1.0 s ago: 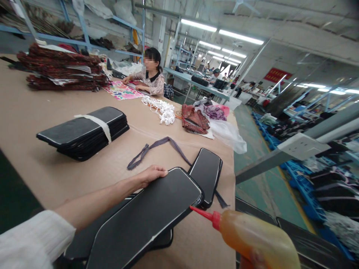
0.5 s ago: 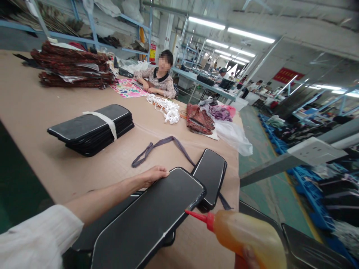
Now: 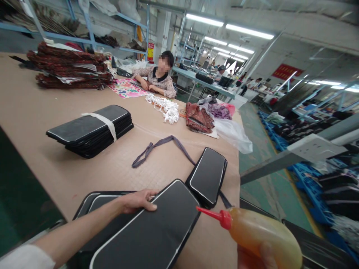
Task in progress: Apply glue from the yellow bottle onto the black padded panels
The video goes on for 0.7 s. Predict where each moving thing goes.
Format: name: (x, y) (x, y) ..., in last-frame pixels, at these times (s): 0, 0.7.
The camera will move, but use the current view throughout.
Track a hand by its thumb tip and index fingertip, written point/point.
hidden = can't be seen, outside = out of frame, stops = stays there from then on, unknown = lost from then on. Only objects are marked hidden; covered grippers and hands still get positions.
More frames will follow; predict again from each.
black padded panel with white outline: (153, 230) (145, 221)
left hand: (157, 211)/(164, 201) (143, 198)/(155, 184)
right hand: (262, 240)/(268, 231) (265, 237)/(282, 233)

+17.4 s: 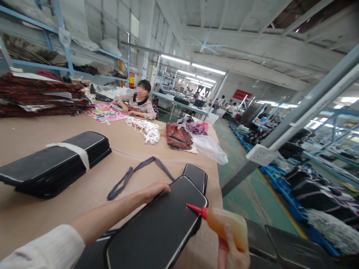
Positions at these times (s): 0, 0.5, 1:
yellow glue bottle with red nozzle: (225, 225) (221, 235) (198, 240)
left hand: (168, 195)/(175, 193) (164, 193)/(174, 187) (162, 188)/(171, 182)
right hand: (228, 224)/(236, 221) (225, 231)/(236, 228) (209, 236)/(223, 224)

